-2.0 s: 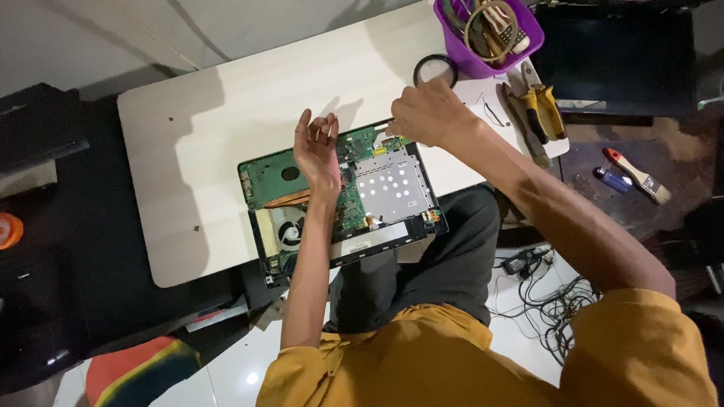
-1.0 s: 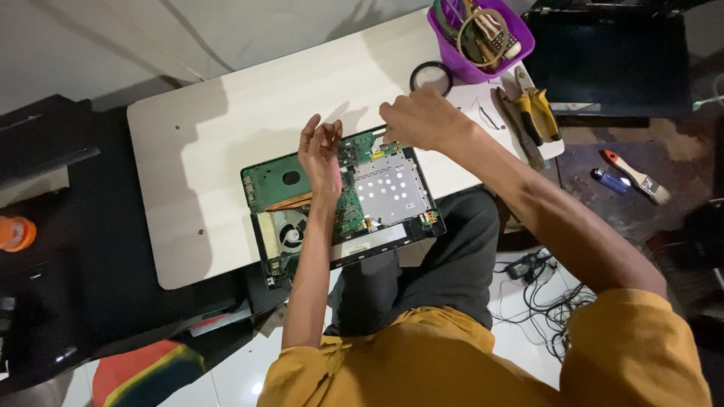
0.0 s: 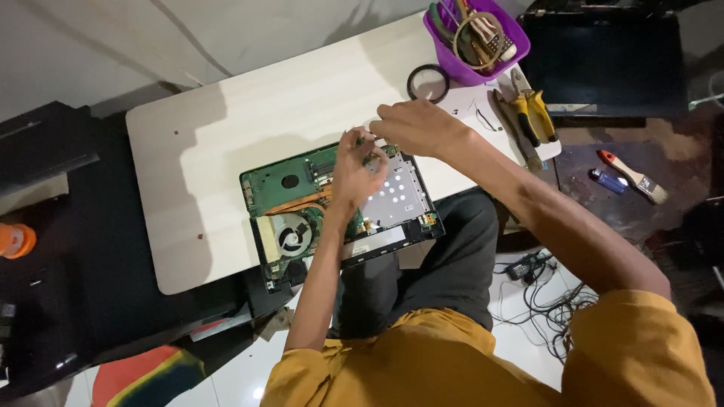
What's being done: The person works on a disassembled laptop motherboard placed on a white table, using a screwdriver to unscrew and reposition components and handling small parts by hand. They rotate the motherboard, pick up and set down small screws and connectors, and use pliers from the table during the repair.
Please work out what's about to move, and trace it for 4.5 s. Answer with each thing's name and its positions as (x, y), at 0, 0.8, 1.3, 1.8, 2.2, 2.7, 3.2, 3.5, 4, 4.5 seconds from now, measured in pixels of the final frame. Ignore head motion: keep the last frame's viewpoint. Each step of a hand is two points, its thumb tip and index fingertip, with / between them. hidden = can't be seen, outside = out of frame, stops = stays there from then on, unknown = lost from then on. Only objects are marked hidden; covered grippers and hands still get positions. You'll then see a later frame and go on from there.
small screwdriver with red-tipped handle: (379, 135) (383, 131) (380, 135) (384, 131) (381, 131) (387, 133) (431, 148) (462, 149) stops
left hand: (383, 158)/(380, 154) (386, 158)/(385, 153) (384, 159)/(386, 150) (380, 160)/(382, 145) (384, 158)/(385, 150) (387, 152)/(385, 149) (386, 151)/(379, 151) (388, 148)/(376, 152) (348, 138)/(347, 139) (276, 176)/(270, 167)
right hand: (392, 135)/(387, 131) (395, 131)/(399, 130) (395, 133)/(392, 133) (399, 132)/(401, 132) (399, 134)/(397, 128) (401, 132)/(398, 134) (436, 154)/(436, 146) (460, 158)/(460, 147) (464, 157)/(465, 145) (462, 154)/(468, 143)

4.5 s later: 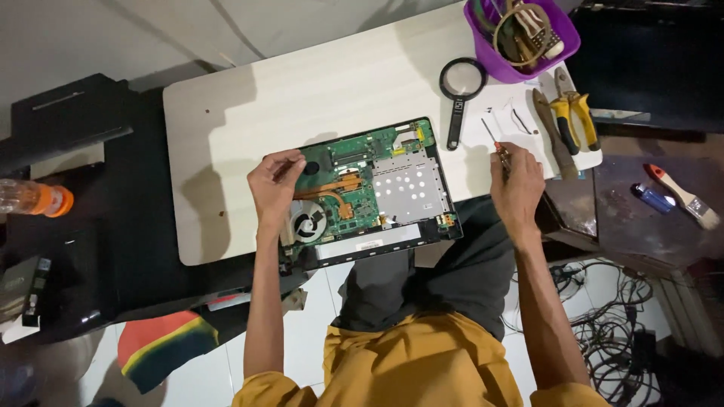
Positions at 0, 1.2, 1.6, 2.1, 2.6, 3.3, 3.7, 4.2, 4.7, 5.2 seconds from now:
small screwdriver with red-tipped handle: (500, 149) (494, 151) (493, 151) (492, 152) (492, 151) (493, 153) (491, 150) (434, 111) (384, 96) (379, 96)
left hand: (304, 161)/(299, 152) (242, 163)/(251, 164) (261, 162)/(257, 165) (258, 161)/(264, 166) (264, 166)/(261, 163) (264, 167)/(263, 159) (278, 167)/(278, 157) (358, 126)/(358, 109) (366, 124)/(365, 103) (367, 125)/(366, 103)
right hand: (495, 155)/(501, 144) (493, 155)/(495, 151) (492, 155)/(495, 152) (493, 158)/(493, 154) (492, 158)/(494, 155) (493, 159)/(494, 156) (487, 157)/(491, 151) (440, 127)/(442, 108) (383, 93)/(389, 79) (373, 89)/(382, 75)

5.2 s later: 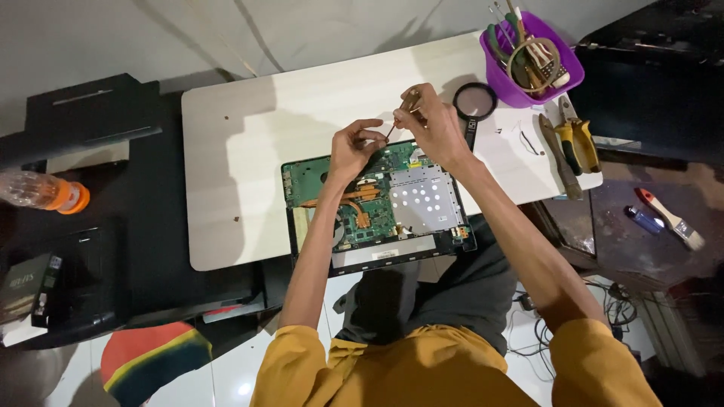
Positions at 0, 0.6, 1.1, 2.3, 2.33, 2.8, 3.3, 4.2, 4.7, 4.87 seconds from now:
small screwdriver with red-tipped handle: (402, 118) (400, 116) (398, 119) (391, 124) (392, 124) (391, 122) (388, 127) stops
left hand: (384, 144)/(384, 123) (380, 143)/(384, 125) (381, 143)/(382, 127) (384, 148)/(387, 136) (384, 148)/(387, 136) (381, 148)/(386, 134) (382, 145)/(384, 140) (382, 145)/(384, 144) (379, 144)/(382, 141) (372, 142)/(380, 136)
right hand: (397, 111)/(405, 98) (399, 112)/(401, 96) (395, 113)/(404, 103) (388, 128)/(391, 116) (388, 128)/(390, 115) (388, 128)/(386, 110) (390, 129)/(372, 106) (387, 130)/(372, 110) (395, 128)/(371, 108) (393, 127)/(369, 108)

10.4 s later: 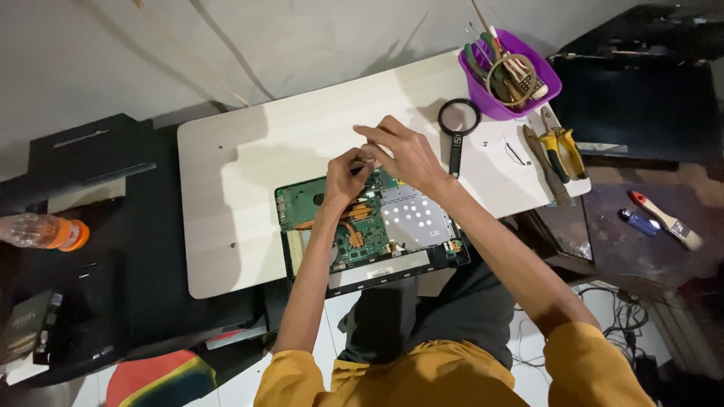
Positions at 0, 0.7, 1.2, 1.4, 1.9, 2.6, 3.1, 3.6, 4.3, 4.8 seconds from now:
left hand: (371, 163)/(372, 159) (373, 162)/(375, 159) (376, 162)/(375, 161) (375, 161)/(373, 160) (375, 162)/(374, 162) (352, 148)/(361, 153) (303, 142)/(317, 130) (281, 149)/(299, 132) (295, 142)/(305, 133) (297, 142)/(305, 134)
right hand: (368, 146)/(358, 132) (371, 141)/(360, 127) (369, 143)/(362, 129) (373, 142)/(356, 124) stops

